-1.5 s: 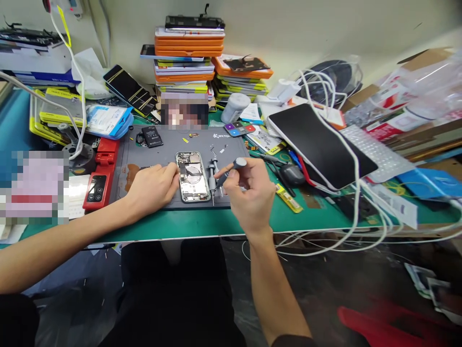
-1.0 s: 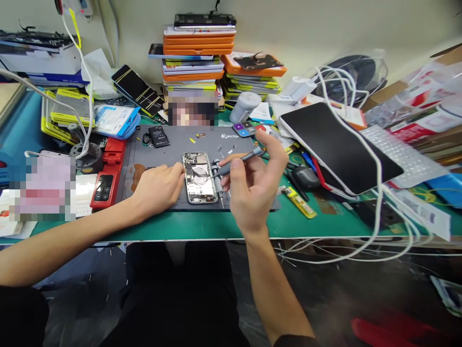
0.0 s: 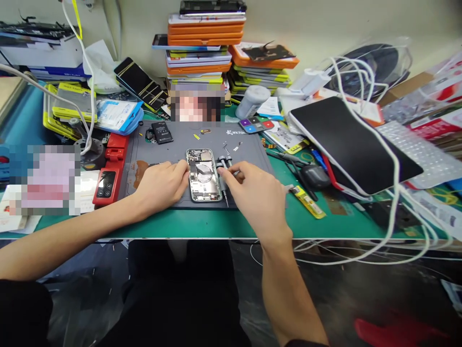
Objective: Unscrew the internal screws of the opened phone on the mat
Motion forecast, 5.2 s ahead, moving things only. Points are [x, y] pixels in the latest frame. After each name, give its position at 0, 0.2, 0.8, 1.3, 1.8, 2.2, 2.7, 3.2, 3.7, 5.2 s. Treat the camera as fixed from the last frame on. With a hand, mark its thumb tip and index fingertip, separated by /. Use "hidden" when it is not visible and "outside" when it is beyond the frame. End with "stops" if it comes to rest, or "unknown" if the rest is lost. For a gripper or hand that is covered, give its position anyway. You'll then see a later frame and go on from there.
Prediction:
gray precision screwdriver: hidden hidden [236, 176] [249, 169] [260, 165] [230, 162] [209, 166] [203, 168] [208, 169] [216, 168]
left hand: [186, 174]/[180, 175] [186, 175]/[180, 175] [187, 176]/[180, 176] [186, 176]/[180, 176] [187, 175]/[181, 175] [187, 173]/[181, 173] [188, 175]/[182, 175] [187, 175]/[182, 175] [194, 181]/[188, 176] [192, 177]/[184, 179]
right hand: [220, 169]/[228, 179] [218, 169]/[226, 180] [241, 163]/[240, 167] [255, 153]/[252, 161] [261, 160]/[274, 156] [224, 165]/[247, 142] [200, 173]/[212, 148] [202, 177]/[204, 151] [197, 179]/[215, 148] [210, 175]/[227, 147]

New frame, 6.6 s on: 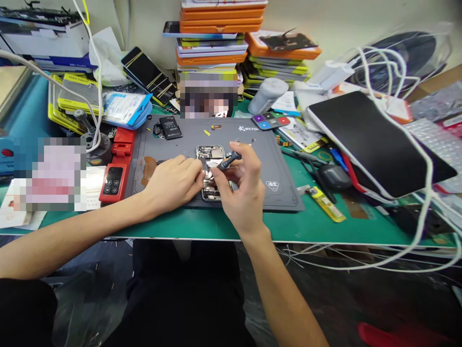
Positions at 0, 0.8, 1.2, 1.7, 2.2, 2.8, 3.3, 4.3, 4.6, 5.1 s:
gray precision screwdriver: [224, 164] [230, 164] [235, 164] [241, 162] [239, 163] [236, 162] [245, 163] [247, 162] stops
small metal phone component with flex cable: hidden hidden hidden hidden hidden hidden [207, 181] hidden hidden [166, 164]
left hand: [204, 173]/[193, 176] [207, 177]/[198, 175] [207, 179]/[203, 178] [205, 180]/[200, 180] [205, 180]/[202, 181] [204, 180]/[202, 181] [204, 179]/[202, 181] [183, 164]/[177, 164] [172, 162]/[167, 164] [165, 147]/[162, 151]
right hand: [212, 174]/[231, 145] [223, 172]/[243, 141] [225, 173]/[252, 141] [233, 167]/[259, 139] [231, 168]/[255, 140] [229, 169]/[252, 140] [236, 168]/[263, 140] stops

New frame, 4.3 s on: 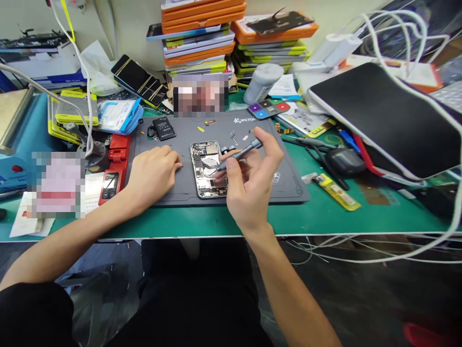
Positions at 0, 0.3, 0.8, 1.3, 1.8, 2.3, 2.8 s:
left hand: [178, 164]/[173, 165] [167, 163]/[163, 166] [159, 150]/[157, 154] [167, 156]/[166, 158] [167, 153]/[169, 155] [166, 153]/[168, 156] [164, 150]/[168, 155]

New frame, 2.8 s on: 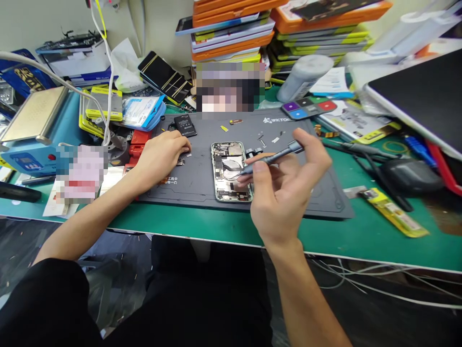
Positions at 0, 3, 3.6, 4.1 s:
left hand: [183, 146]/[187, 152] [185, 147]/[187, 151] [187, 142]/[184, 144] [186, 141]/[181, 141]
right hand: [257, 165]/[289, 133] [243, 186]/[312, 144] [240, 179]/[286, 123] [247, 174]/[294, 126]

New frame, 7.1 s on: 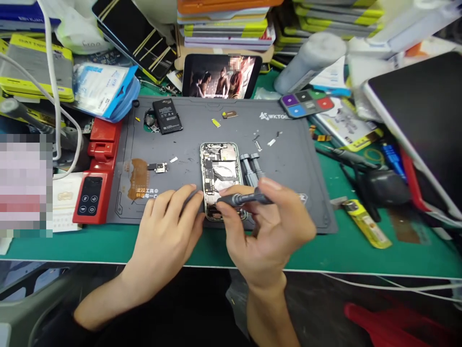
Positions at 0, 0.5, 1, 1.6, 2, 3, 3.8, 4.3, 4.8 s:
gray precision screwdriver: [242, 200] [236, 201] [256, 203] [256, 194] [255, 195] [252, 199] [256, 202] [250, 203] [236, 209]
left hand: [196, 213]/[200, 195] [202, 210]/[201, 203] [202, 208]/[200, 208] [194, 204]/[196, 211] [192, 204]/[194, 212] [191, 201]/[188, 215] [194, 203]/[191, 212] [198, 205]/[195, 206] [199, 205]/[199, 204]
right hand: [214, 205]/[260, 181] [224, 213]/[266, 186] [225, 208]/[309, 185] [227, 203]/[287, 174] [230, 203]/[288, 172] [228, 208]/[277, 183] [231, 209]/[287, 187] [225, 209]/[283, 191] [226, 214]/[263, 198]

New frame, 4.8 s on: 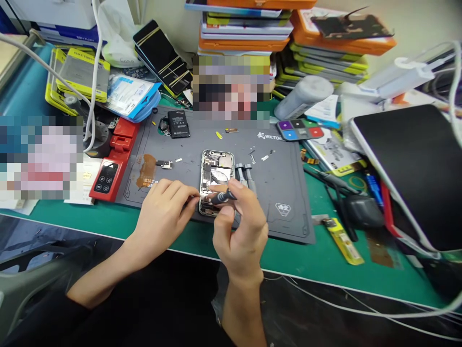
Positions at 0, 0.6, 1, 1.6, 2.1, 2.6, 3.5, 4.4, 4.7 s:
gray precision screwdriver: [223, 198] [236, 192] [243, 197] [269, 205] [271, 206] [272, 204] [275, 205] [278, 203] [280, 205]
left hand: [196, 198]/[196, 197] [204, 199]/[201, 199] [204, 201]/[202, 201] [201, 201]/[198, 204] [188, 191]/[187, 193] [173, 176]/[172, 176] [174, 184]/[173, 184] [175, 182]/[170, 181] [177, 173]/[175, 173]
right hand: [217, 205]/[240, 184] [214, 201]/[259, 177] [217, 202]/[275, 183] [236, 203]/[320, 191] [235, 204]/[326, 196] [237, 204]/[330, 192] [237, 204]/[338, 193] [238, 204]/[341, 192] [239, 204]/[343, 192]

